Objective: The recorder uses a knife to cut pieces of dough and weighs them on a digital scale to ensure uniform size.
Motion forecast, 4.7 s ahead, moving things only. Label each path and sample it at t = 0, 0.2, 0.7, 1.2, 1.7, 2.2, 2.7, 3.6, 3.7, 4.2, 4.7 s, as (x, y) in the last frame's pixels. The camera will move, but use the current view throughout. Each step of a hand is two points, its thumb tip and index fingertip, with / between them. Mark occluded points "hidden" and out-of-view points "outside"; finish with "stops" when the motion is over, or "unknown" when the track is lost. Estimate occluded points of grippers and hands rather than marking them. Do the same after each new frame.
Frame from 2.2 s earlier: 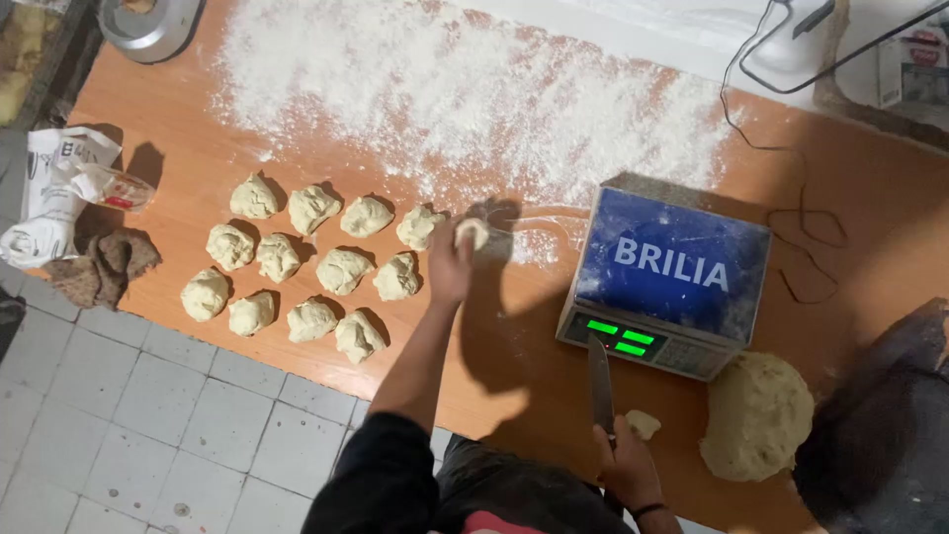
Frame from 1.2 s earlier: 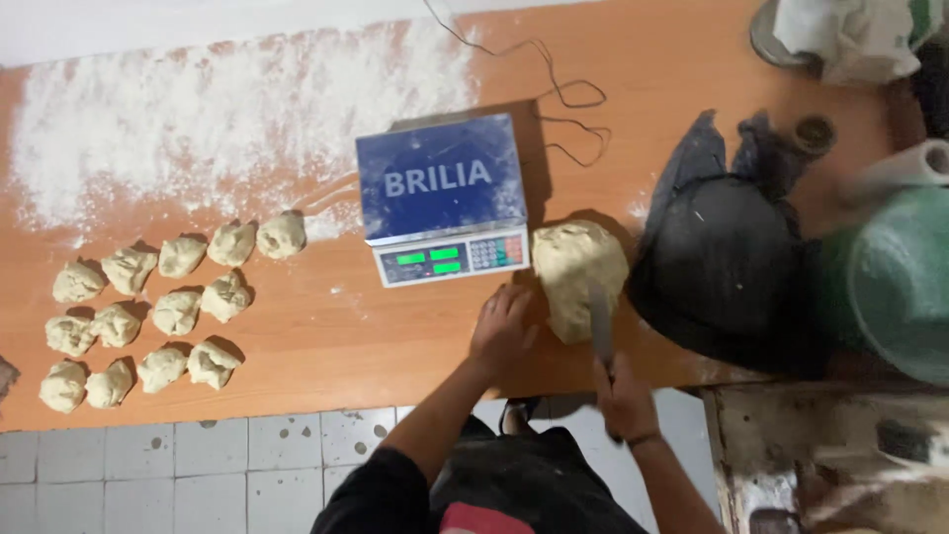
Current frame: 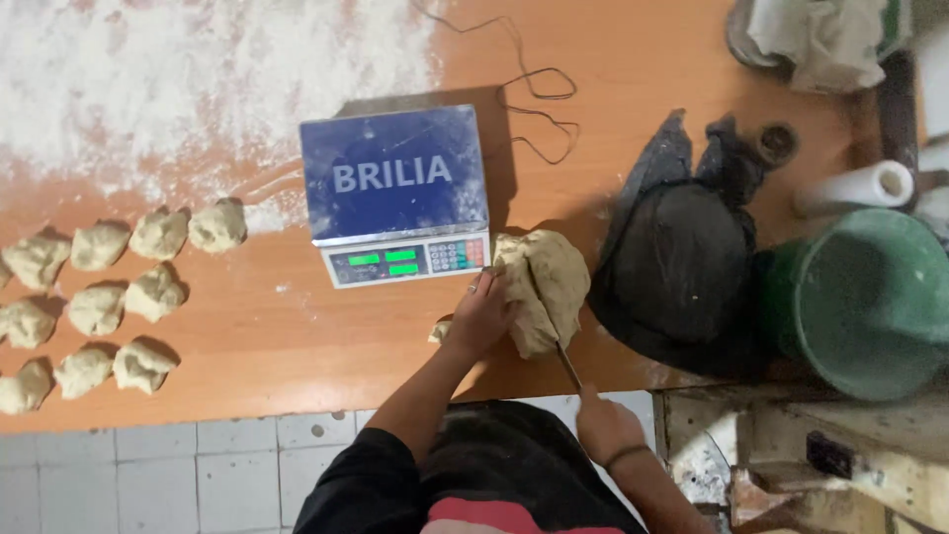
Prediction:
kitchen knife: (564, 356) (569, 330) (558, 339) (604, 370) (587, 365) (558, 349) (530, 371) (446, 366) (440, 357) (506, 397) (520, 376)
long dough strip: (523, 301) (525, 310) (518, 306) (532, 314) (522, 334) (516, 366) (484, 347) (477, 362) (477, 360) (479, 353) (479, 353)
small dough portion: hidden hidden hidden hidden hidden hidden hidden (414, 364) (411, 365) (344, 281) (366, 193)
left hand: (518, 303)/(507, 275) (513, 313)/(505, 286) (502, 312)/(492, 286) (534, 257)/(523, 244) (499, 298)/(489, 288) (466, 369)/(443, 317) (446, 332)/(442, 329) (421, 374)/(417, 353) (418, 376)/(410, 357) (326, 286)/(322, 264) (394, 272)/(394, 266)
right hand: (586, 410)/(593, 408) (583, 372)/(590, 361) (569, 376)/(574, 352) (605, 413)/(616, 418) (589, 409)/(595, 408) (568, 388)/(581, 388) (533, 411)/(543, 411) (455, 409)/(465, 389) (449, 398)/(463, 372) (511, 437)/(523, 435) (526, 419)/(535, 417)

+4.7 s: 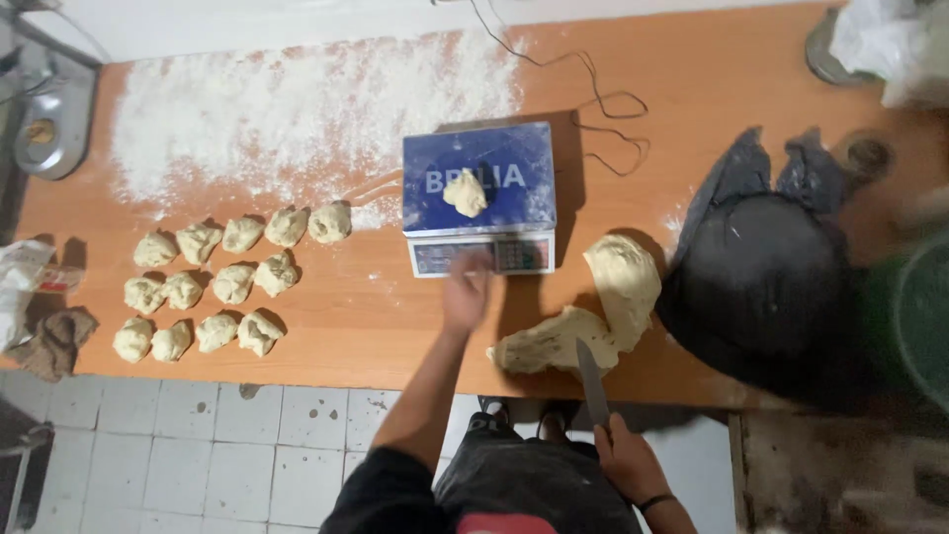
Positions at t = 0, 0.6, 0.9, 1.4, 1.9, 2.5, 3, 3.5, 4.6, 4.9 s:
kitchen knife: (595, 392) (651, 379) (622, 388) (601, 434) (638, 407) (634, 397) (645, 408) (599, 404) (434, 351) (433, 360)
long dough strip: (558, 343) (583, 358) (497, 323) (486, 326) (486, 319) (497, 319) (514, 329) (523, 336) (513, 338) (513, 338)
left hand: (488, 265)/(488, 261) (565, 367)/(563, 349) (452, 370)/(467, 322) (527, 317)/(525, 308) (561, 307)/(557, 282) (525, 313)/(522, 302) (575, 317)/(576, 303) (465, 357)/(471, 308) (415, 372)/(412, 345) (418, 366)/(420, 352)
right hand: (598, 435)/(607, 436) (646, 412)/(655, 422) (613, 417)/(618, 425) (589, 462)/(590, 468) (628, 435)/(631, 447) (628, 431)/(633, 413) (640, 440)/(642, 444) (596, 434)/(604, 441) (445, 392)/(451, 381) (444, 404)/(450, 385)

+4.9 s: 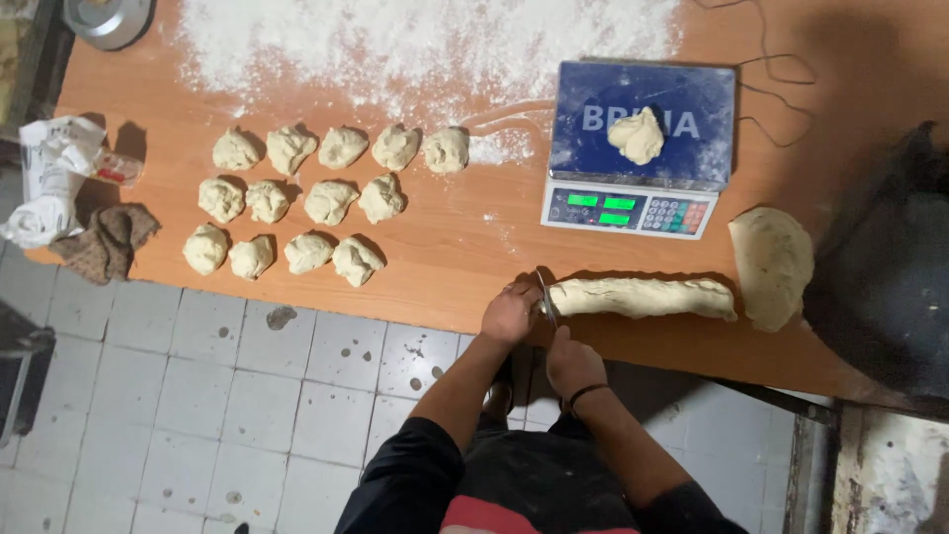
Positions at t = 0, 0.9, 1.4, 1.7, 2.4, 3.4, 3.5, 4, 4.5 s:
kitchen knife: (550, 307) (680, 348) (646, 317) (602, 322) (561, 333) (578, 328) (575, 329) (590, 290) (692, 347)
left hand: (537, 312)/(539, 297) (663, 143)/(656, 115) (569, 309)/(563, 263) (551, 295)/(547, 292) (539, 304)/(537, 300) (542, 297)/(538, 288) (539, 298)/(536, 291) (542, 249)/(542, 232) (669, 138)/(627, 65)
right hand: (565, 352)/(568, 333) (682, 387)/(692, 387) (659, 352)/(666, 347) (612, 366)/(621, 363) (584, 373)/(583, 354) (595, 367)/(606, 366) (594, 367)/(605, 362) (610, 336)/(606, 327) (687, 388)/(697, 395)

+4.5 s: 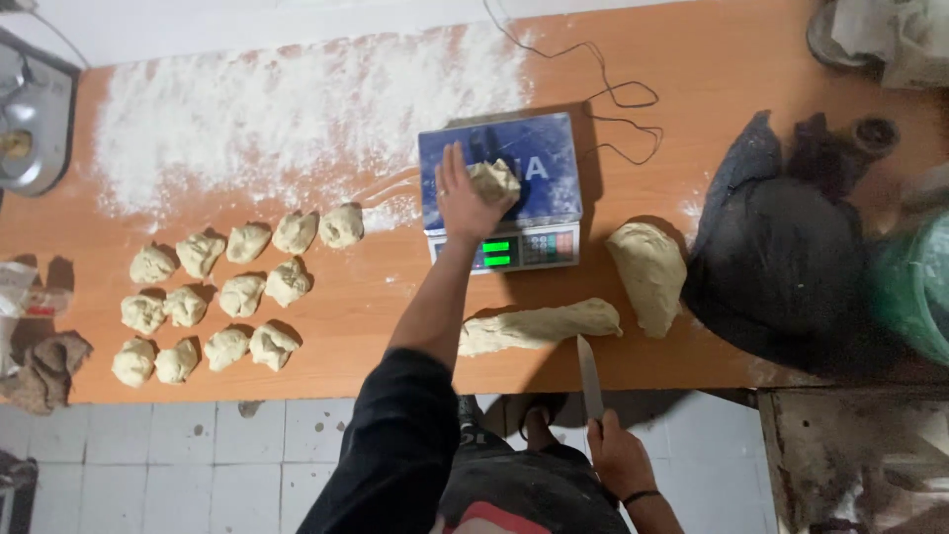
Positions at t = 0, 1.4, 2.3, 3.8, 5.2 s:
kitchen knife: (592, 386) (527, 368) (527, 303) (499, 392) (544, 356)
small dough portion: (495, 182) (495, 182) (353, 261) (323, 275) (323, 275)
small dough portion: hidden hidden hidden (452, 337) (471, 191)
left hand: (515, 199)/(456, 146) (460, 321)/(442, 281) (343, 249)/(339, 249) (452, 346)/(444, 321) (487, 344)/(465, 330)
right hand: (592, 428)/(604, 433) (526, 403)/(534, 407) (530, 328)/(532, 330) (514, 425)/(524, 425) (559, 391)/(568, 391)

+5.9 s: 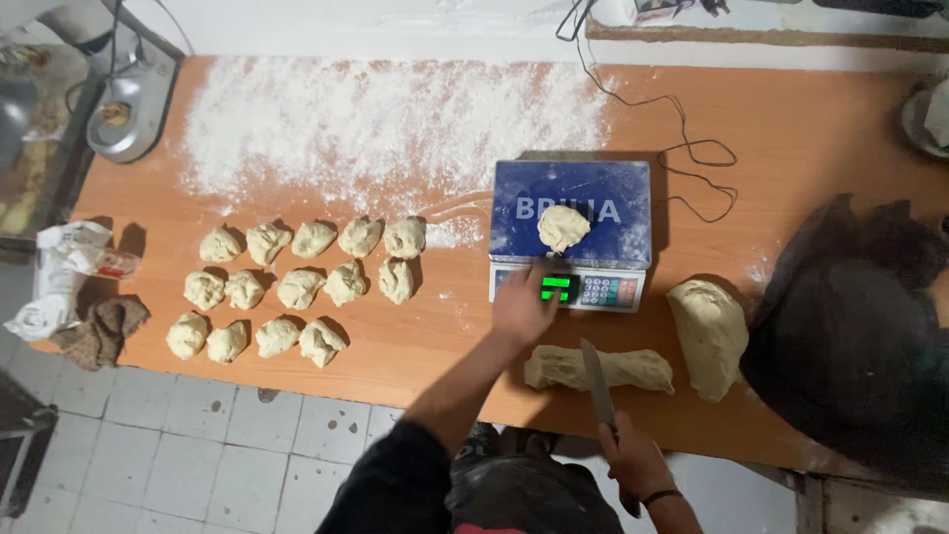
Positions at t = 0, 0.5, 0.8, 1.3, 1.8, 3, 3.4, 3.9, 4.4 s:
kitchen knife: (601, 395) (575, 395) (553, 392) (576, 384) (568, 394) (587, 433) (596, 425) (608, 398) (604, 392)
small dough portion: (562, 227) (434, 278) (362, 319) (369, 333) stops
small dough portion: hidden hidden hidden hidden (546, 377) (534, 321) (522, 214) stops
left hand: (554, 293)/(548, 267) (452, 285)/(428, 261) (377, 336)/(365, 303) (542, 408)/(544, 348) (544, 405)/(544, 349) (531, 336)/(519, 303) (520, 246)/(507, 223) (574, 373)/(579, 342) (560, 371)/(565, 352)
right hand: (602, 430)/(609, 436) (579, 431)/(586, 441) (558, 428)/(568, 435) (575, 423)/(586, 429) (587, 442)/(591, 423) (587, 476)/(601, 481) (596, 467)/(607, 469) (609, 440)/(620, 443) (611, 435)/(619, 430)

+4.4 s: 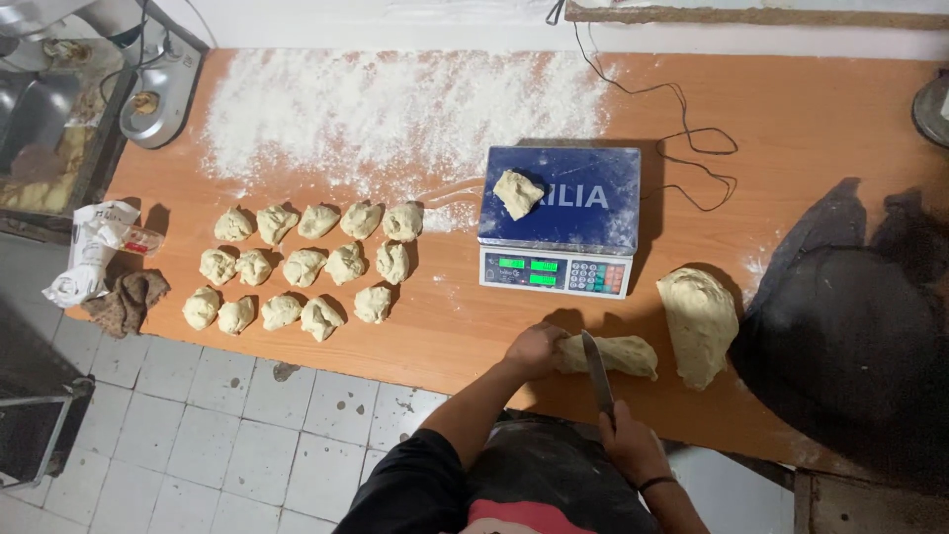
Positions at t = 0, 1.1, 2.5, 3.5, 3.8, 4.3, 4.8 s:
kitchen knife: (601, 380) (575, 418) (598, 382) (576, 415) (604, 400) (624, 387) (618, 378)
left hand: (557, 355)/(564, 337) (512, 243)/(512, 214) (547, 347)/(546, 343) (512, 287)/(505, 269) (542, 233)/(534, 187) (555, 315)/(546, 313) (571, 348)/(561, 316)
right hand: (604, 422)/(614, 418) (569, 456)/(579, 457) (594, 418)/(601, 418) (586, 455)/(600, 455) (598, 435)/(613, 443) (619, 423)/(629, 429) (617, 418)/(628, 421)

